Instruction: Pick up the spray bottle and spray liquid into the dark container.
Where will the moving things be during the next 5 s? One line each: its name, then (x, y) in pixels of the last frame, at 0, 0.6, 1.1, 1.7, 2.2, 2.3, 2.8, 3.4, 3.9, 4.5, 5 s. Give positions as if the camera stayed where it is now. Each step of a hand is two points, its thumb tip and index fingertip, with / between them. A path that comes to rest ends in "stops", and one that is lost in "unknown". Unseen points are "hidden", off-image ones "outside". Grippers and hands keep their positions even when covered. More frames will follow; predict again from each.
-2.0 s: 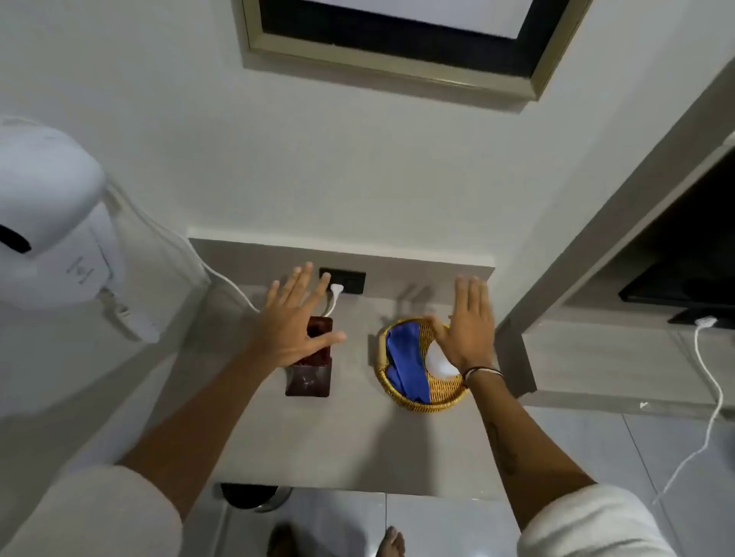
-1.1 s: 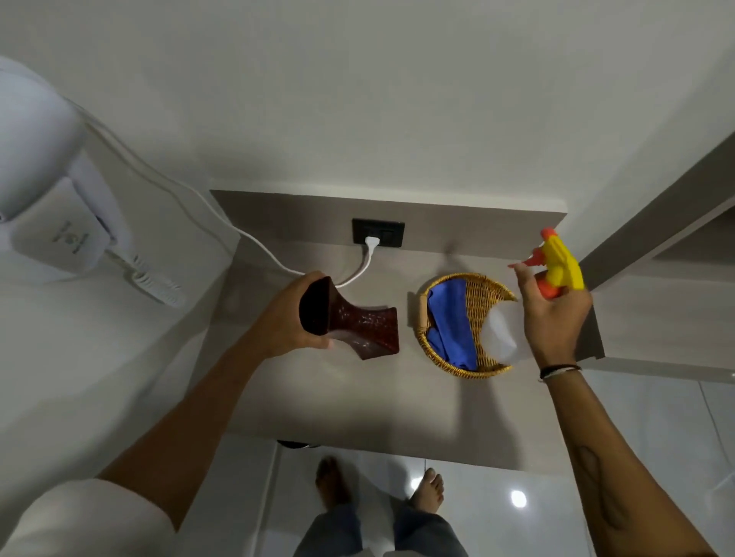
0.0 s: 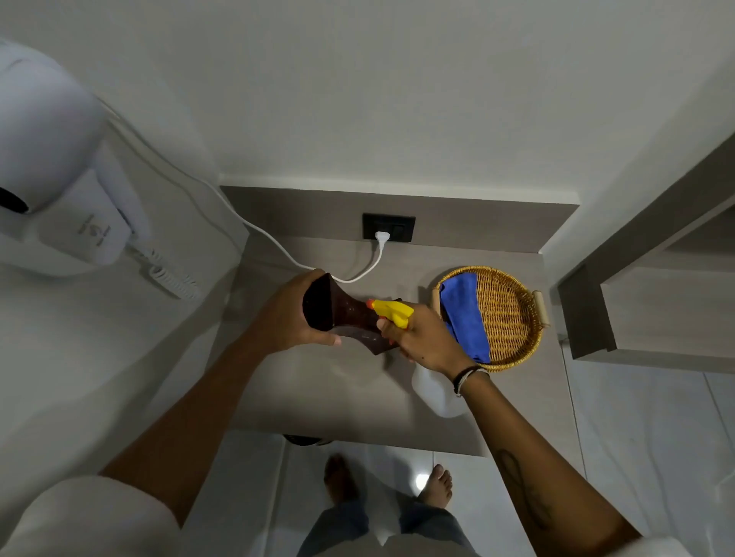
dark red hourglass-shaped vase: (348, 315) (352, 324) (342, 324) (354, 321) (348, 322) (347, 321) (352, 324) (343, 331) (349, 343) (359, 329) (360, 320)
white spray bottle with yellow trigger head: (426, 361) (443, 371) (419, 368) (441, 371) (426, 369) (423, 367) (435, 370) (422, 373) (432, 376) (512, 301) (516, 307)
left hand: (340, 342)/(327, 278) (343, 333)/(318, 278) (318, 351)/(315, 283) (335, 321)/(325, 264) (325, 351)/(322, 289) (321, 351)/(319, 288) (330, 348)/(317, 286) (335, 307)/(315, 311) (343, 346)/(319, 289) (333, 357)/(334, 281) (342, 344)/(331, 270)
right hand: (382, 318)/(375, 298) (396, 329)/(389, 309) (369, 329)/(360, 311) (399, 329)/(394, 307) (379, 327)/(370, 308) (374, 325)/(366, 306) (389, 328)/(382, 308) (377, 338)/(365, 316) (387, 341)/(378, 318) (500, 272)/(512, 257) (503, 291)/(551, 261)

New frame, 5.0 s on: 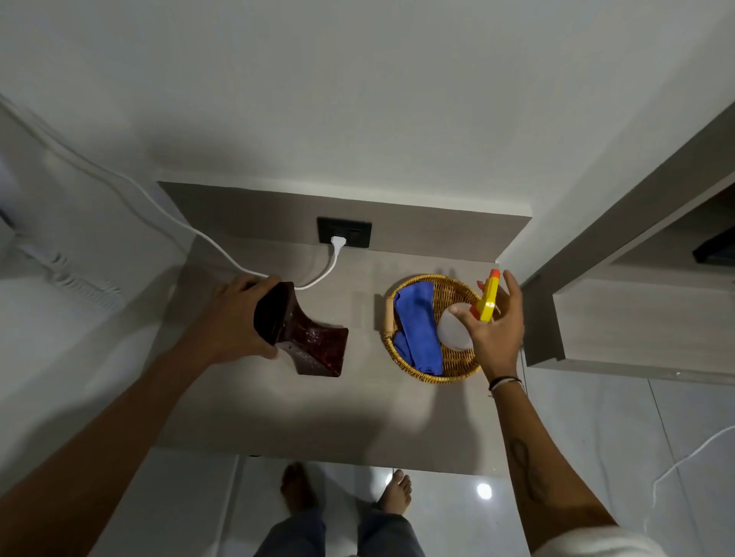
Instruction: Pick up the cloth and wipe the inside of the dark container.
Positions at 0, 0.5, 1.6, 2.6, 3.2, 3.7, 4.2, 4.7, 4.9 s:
dark red hourglass-shaped vase: (301, 334) (300, 337) (276, 348) (274, 340) (280, 331) (280, 341) (285, 344) (282, 346) (296, 344)
blue cloth: (417, 327) (409, 310) (245, 353) (320, 359) (359, 383) (348, 383) (347, 367) (334, 347) (265, 353)
left hand: (281, 360)/(275, 277) (280, 360)/(281, 289) (247, 382)/(237, 328) (265, 371)/(258, 308) (270, 349)/(255, 310) (262, 380)/(241, 290) (271, 376)/(258, 299) (272, 389)/(257, 305) (276, 386)/(257, 312)
right hand: (453, 304)/(502, 274) (400, 330)/(410, 294) (254, 390)/(250, 337) (324, 387)/(323, 340) (368, 384)/(375, 344) (349, 369)/(340, 343) (356, 367)/(364, 332) (340, 383)/(335, 336) (278, 388)/(266, 337)

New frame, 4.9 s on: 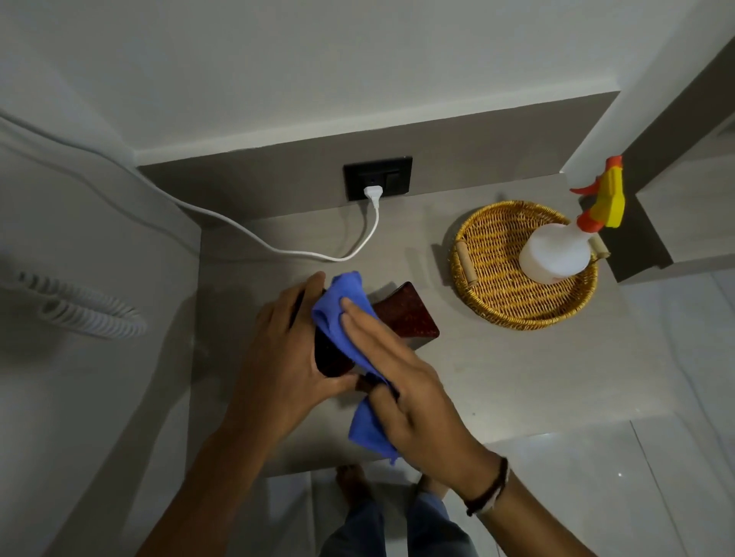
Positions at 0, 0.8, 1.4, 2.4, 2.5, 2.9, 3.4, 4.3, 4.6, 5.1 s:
dark red hourglass-shaped vase: (379, 322) (350, 333) (354, 328) (338, 334) (355, 329) (348, 334) (364, 340) (348, 341) (373, 334) (376, 332)
blue cloth: (349, 342) (453, 348) (421, 326) (360, 337) (306, 356) (438, 329) (441, 344) (391, 319) (321, 345) (362, 340)
left hand: (371, 380)/(316, 295) (357, 345)/(292, 285) (346, 376)/(281, 283) (331, 370)/(307, 320) (332, 380)/(311, 329) (349, 370)/(299, 316) (365, 406)/(297, 277) (332, 375)/(299, 318) (335, 376)/(312, 320) (343, 364)/(317, 324)
right hand: (378, 383)/(348, 321) (465, 342)/(452, 298) (436, 333)/(425, 287) (387, 372)/(364, 317) (337, 387)/(310, 335) (451, 341)/(443, 290) (436, 322)/(418, 310) (418, 373)/(393, 310) (362, 396)/(324, 330) (370, 387)/(347, 321)

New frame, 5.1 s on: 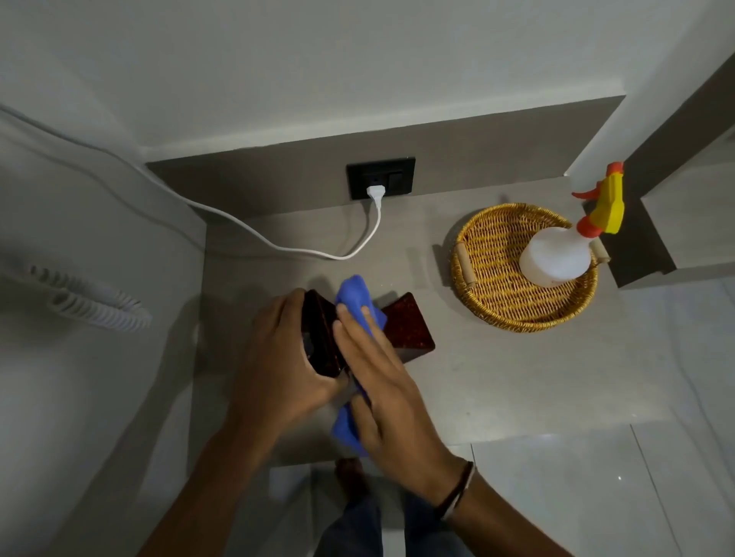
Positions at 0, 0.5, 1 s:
dark red hourglass-shaped vase: (373, 331) (353, 325) (363, 319)
blue cloth: (358, 339) (366, 329) (435, 304)
left hand: (340, 362)/(316, 322) (345, 362)/(320, 308) (350, 365)/(326, 287)
right hand: (365, 385)/(344, 320) (390, 361)/(374, 301) (463, 336)/(446, 285)

